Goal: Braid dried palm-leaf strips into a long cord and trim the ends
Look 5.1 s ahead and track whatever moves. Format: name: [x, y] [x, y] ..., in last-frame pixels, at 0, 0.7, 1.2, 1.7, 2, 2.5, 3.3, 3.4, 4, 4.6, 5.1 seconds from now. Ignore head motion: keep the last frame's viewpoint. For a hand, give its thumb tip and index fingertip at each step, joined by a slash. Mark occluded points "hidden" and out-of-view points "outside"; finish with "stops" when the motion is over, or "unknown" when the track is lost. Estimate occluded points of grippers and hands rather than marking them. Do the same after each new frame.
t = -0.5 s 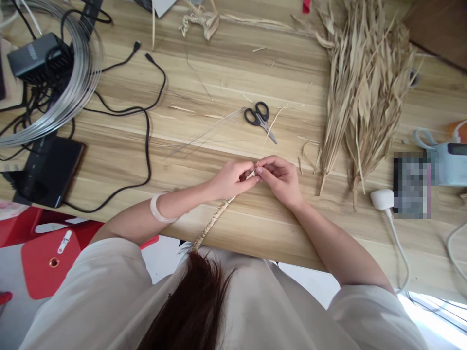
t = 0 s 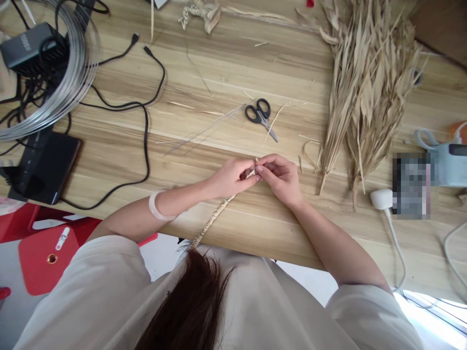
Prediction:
right hand: [256, 169]/[257, 167] [256, 169]/[258, 168] [256, 169]/[257, 168] [256, 169]/[257, 168] [256, 169]/[257, 168] [256, 169]/[257, 168] [256, 169]/[258, 169] [256, 169]/[258, 169] [256, 169]/[258, 168] [255, 169]/[257, 169] [264, 163]/[265, 163]

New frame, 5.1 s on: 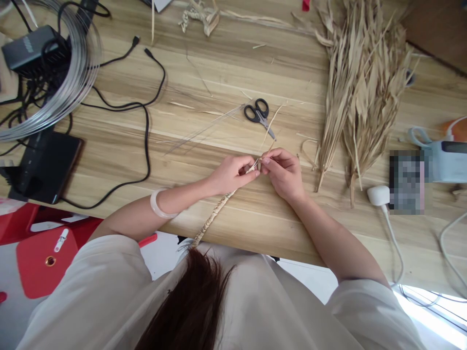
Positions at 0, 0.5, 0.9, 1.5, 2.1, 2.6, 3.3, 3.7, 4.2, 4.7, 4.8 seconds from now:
braided palm-leaf cord: [223, 202] [224, 199] [224, 198] [217, 189] [217, 189] [216, 200] [217, 200] [219, 200] [218, 200] [222, 198] [222, 198]
left hand: [261, 174]/[252, 177] [262, 172]/[251, 174] [262, 170]/[253, 172] [252, 143]/[250, 153] [253, 148]/[248, 157] [265, 167]/[257, 176] [266, 172]/[254, 179] [267, 170]/[254, 178] [266, 169]/[254, 178] [261, 161]/[256, 176] [261, 161]/[257, 176]
right hand: [264, 160]/[265, 161] [278, 148]/[281, 153] [283, 146]/[286, 152] [283, 145]/[287, 152] [284, 145]/[287, 151] [262, 160]/[259, 162] [259, 163]/[262, 175] [268, 157]/[266, 169] [274, 152]/[270, 164] [284, 148]/[278, 161] [286, 148]/[279, 161]

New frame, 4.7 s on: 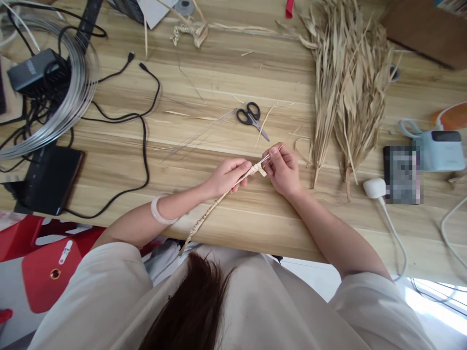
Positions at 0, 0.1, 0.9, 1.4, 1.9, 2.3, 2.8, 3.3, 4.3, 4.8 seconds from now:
braided palm-leaf cord: [219, 200] [219, 200] [219, 201] [221, 202] [211, 187] [211, 185] [212, 182] [213, 183] [213, 188] [218, 192]
left hand: [254, 162]/[251, 176] [254, 162]/[252, 176] [252, 164]/[253, 177] [255, 163]/[254, 176] [239, 147]/[235, 155] [236, 142]/[234, 148] [242, 141]/[235, 150] [243, 147]/[236, 152] [248, 152]/[243, 156] [257, 164]/[249, 169]
right hand: [275, 148]/[270, 160] [277, 148]/[271, 160] [277, 147]/[273, 159] [276, 147]/[272, 158] [289, 140]/[274, 149] [291, 140]/[274, 150] [289, 136]/[276, 146] [287, 136]/[277, 142] [259, 159]/[261, 154] [252, 169]/[253, 157]

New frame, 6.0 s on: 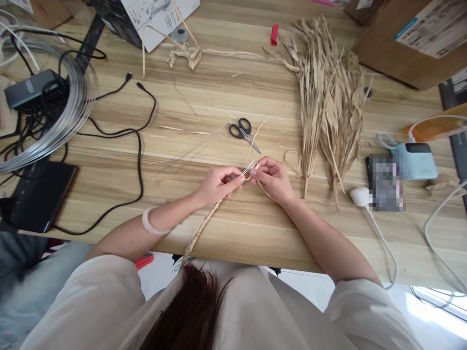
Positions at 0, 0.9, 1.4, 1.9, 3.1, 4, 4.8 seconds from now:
left hand: [247, 179]/[245, 182] [247, 181]/[244, 186] [247, 182]/[243, 187] [246, 182]/[242, 187] [244, 179]/[247, 171] [243, 172]/[239, 174] [240, 167]/[239, 169]
right hand: [250, 172]/[256, 171] [255, 163]/[254, 166] [256, 163]/[255, 166] [254, 164]/[252, 165] [249, 172]/[248, 168] [243, 183]/[237, 180] [253, 181]/[246, 187]

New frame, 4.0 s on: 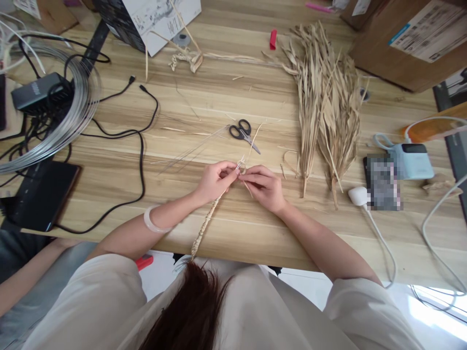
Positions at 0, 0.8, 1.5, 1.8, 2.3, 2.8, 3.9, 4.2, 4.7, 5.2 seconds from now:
braided palm-leaf cord: [215, 204] [212, 204] [210, 204] [210, 205] [209, 207] [209, 208] [209, 208] stops
left hand: [243, 172]/[240, 173] [240, 167]/[240, 169] [240, 167]/[238, 171] [243, 170]/[240, 172] [243, 175]/[242, 177] [242, 176]/[242, 177] [243, 177]/[240, 180] [243, 176]/[239, 181] [245, 179]/[239, 186] [243, 177]/[240, 182]
right hand: [243, 183]/[237, 179] [253, 180]/[246, 186] [255, 180]/[248, 189] [247, 175]/[243, 172] [245, 175]/[241, 178] [243, 179]/[241, 180] [245, 178]/[242, 179] stops

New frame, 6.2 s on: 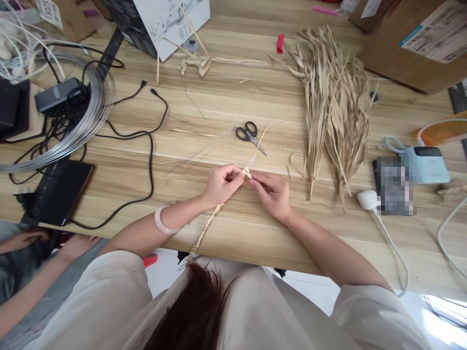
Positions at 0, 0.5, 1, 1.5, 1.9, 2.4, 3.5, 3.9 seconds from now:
right hand: [251, 183]/[245, 178] [251, 186]/[243, 178] [250, 186]/[243, 178] [251, 186]/[244, 180] [256, 185]/[251, 188] [252, 187]/[247, 189] [255, 184]/[252, 187] [257, 179]/[255, 183]

